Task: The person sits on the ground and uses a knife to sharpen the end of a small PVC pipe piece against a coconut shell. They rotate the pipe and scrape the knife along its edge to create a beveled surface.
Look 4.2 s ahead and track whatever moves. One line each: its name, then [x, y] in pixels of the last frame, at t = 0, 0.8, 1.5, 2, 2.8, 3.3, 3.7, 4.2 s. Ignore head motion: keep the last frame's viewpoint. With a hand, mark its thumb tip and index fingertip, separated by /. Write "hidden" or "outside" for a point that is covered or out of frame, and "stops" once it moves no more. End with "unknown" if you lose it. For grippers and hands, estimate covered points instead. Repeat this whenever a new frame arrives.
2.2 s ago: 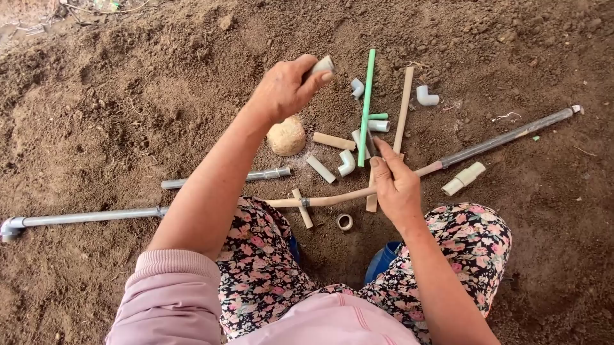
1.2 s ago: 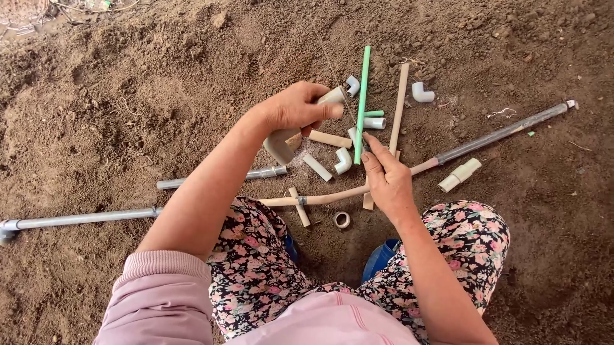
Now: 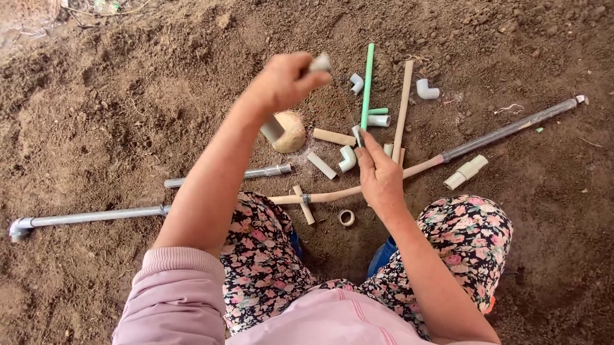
short grey PVC pipe piece: [296, 94] [290, 92] [298, 105] [295, 101] [305, 102] [293, 102] [291, 91] [291, 83]
long thin knife: [353, 125] [348, 118] [350, 116] [351, 121] [358, 119] [350, 129] [349, 121] [365, 113]
left hand: [328, 80]/[318, 87] [322, 67]/[305, 74] [330, 93]/[315, 96] [325, 76]/[311, 90] [341, 91]/[325, 90] [326, 88]/[312, 88] [321, 78]/[306, 65] [322, 67]/[304, 56]
right hand: [356, 155]/[359, 131] [359, 157]/[360, 134] [364, 151]/[363, 135] [357, 154]/[358, 130] [361, 150]/[358, 131] [354, 156]/[354, 137] [359, 154]/[360, 135] [374, 157]/[377, 133]

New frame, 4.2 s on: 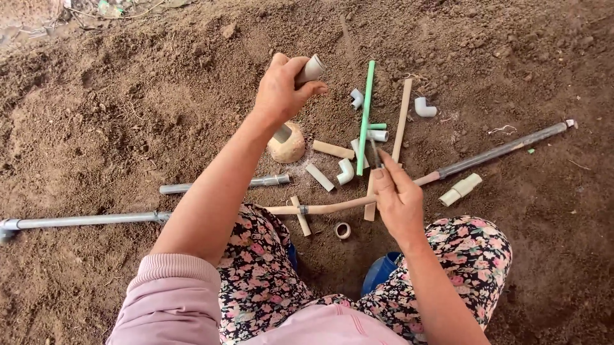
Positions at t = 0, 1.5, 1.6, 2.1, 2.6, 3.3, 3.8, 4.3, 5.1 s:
short grey PVC pipe piece: [296, 98] [298, 108] [297, 108] [296, 109] [294, 111] [324, 128] [296, 106] [292, 115] [276, 111]
long thin knife: [368, 132] [350, 128] [349, 128] [366, 136] [347, 131] [366, 134] [354, 136] [349, 138] [361, 131]
left hand: [327, 85]/[310, 72] [326, 91]/[312, 85] [325, 91]/[310, 87] [326, 90]/[315, 84] [326, 88]/[315, 85] [355, 123]/[346, 108] [326, 84]/[316, 83] [321, 96]/[308, 97] [301, 100]/[288, 97]
right hand: [376, 176]/[380, 152] [366, 178]/[367, 157] [365, 178]/[366, 157] [376, 174]/[376, 152] [363, 179]/[364, 157] [371, 168]/[370, 150] [361, 177]/[363, 155] [359, 177]/[361, 157] [370, 176]/[372, 156]

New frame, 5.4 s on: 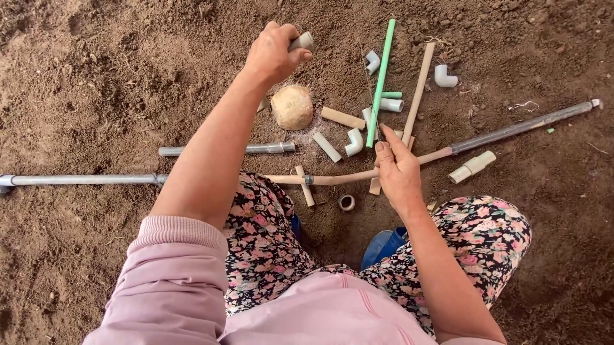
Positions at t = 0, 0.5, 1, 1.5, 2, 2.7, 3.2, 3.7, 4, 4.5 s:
short grey PVC pipe piece: [282, 69] [319, 62] [372, 69] [338, 50] [281, 67] [269, 121] [281, 122] stops
long thin knife: [372, 101] [389, 114] [424, 128] [389, 122] [362, 132] [321, 125] [313, 131] [311, 127] [303, 108] [293, 98]
left hand: [313, 54]/[299, 49] [347, 67]/[337, 54] [397, 74]/[393, 71] [366, 51]/[362, 45] [300, 77]/[295, 66] [286, 123]/[282, 113] [298, 123]/[297, 110] [298, 121]/[297, 110] [301, 122]/[298, 111] [281, 129]/[275, 128]
right hand: [378, 145]/[382, 125] [393, 147]/[398, 134] [417, 167]/[427, 158] [382, 147]/[390, 137] [353, 159]/[363, 148] [335, 159]/[335, 152] [328, 160]/[326, 150] [324, 163]/[324, 153] [315, 141]/[314, 134] [305, 128]/[305, 119]

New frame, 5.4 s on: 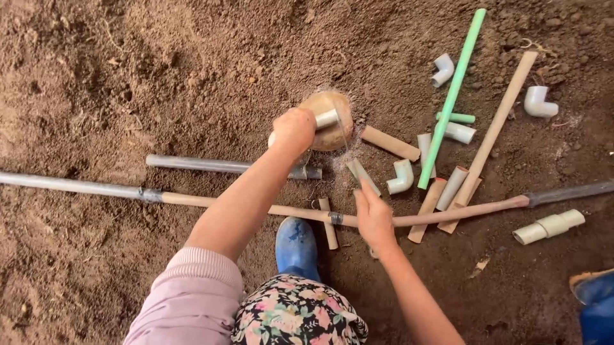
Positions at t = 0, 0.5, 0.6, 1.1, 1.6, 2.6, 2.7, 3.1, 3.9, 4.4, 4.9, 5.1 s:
long thin knife: [347, 149] [334, 95] [336, 104] [343, 129] [344, 135] [351, 157] [351, 156] [337, 98] [339, 105] [338, 105] [348, 144] [352, 159]
right hand: [358, 193]/[359, 179] [345, 138]/[343, 118] [346, 149]/[345, 133] [354, 176]/[355, 160] [359, 184]/[358, 166] [361, 205]/[365, 189] [361, 206]/[365, 189] [343, 142]/[346, 125] [343, 149]/[346, 135] [341, 151]/[346, 136] [349, 188]/[353, 168] [360, 205]/[365, 191]

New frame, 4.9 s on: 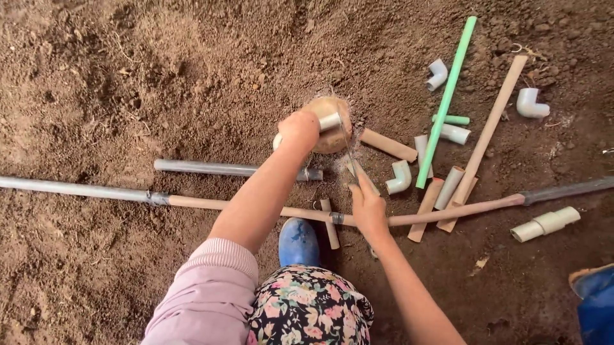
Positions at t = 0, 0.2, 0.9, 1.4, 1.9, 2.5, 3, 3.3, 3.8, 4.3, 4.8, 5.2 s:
long thin knife: [347, 144] [352, 159] [345, 139] [353, 159] [352, 155] [340, 113] [336, 101] [341, 116] [339, 112] [353, 154] [329, 93] [351, 155]
right hand: [349, 186]/[353, 167] [361, 204]/[365, 190] [352, 182]/[356, 162] [368, 200]/[367, 185] [365, 199]/[364, 185] [353, 158]/[353, 143] [352, 149]/[348, 133] [350, 164]/[353, 152] [351, 157]/[353, 143] [365, 203]/[368, 186] [345, 137]/[343, 116] [363, 202]/[363, 186]

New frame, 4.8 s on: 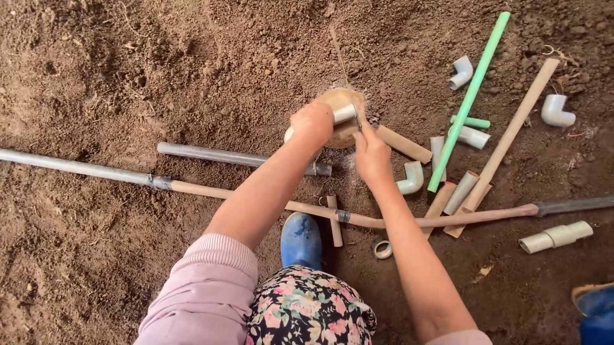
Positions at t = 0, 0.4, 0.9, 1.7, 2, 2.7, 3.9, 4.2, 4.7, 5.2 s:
long thin knife: [347, 86] [364, 154] [357, 121] [366, 151] [349, 91] [360, 123] [350, 88] [358, 123] [356, 109] [365, 151]
right hand: [360, 134]/[359, 112] [372, 203]/[373, 186] [364, 170]/[364, 156] [382, 192]/[378, 180] [359, 135]/[358, 122] [372, 172]/[370, 155] [357, 136]/[358, 121] [369, 179]/[368, 162] [363, 160]/[364, 147] [377, 198]/[376, 174]

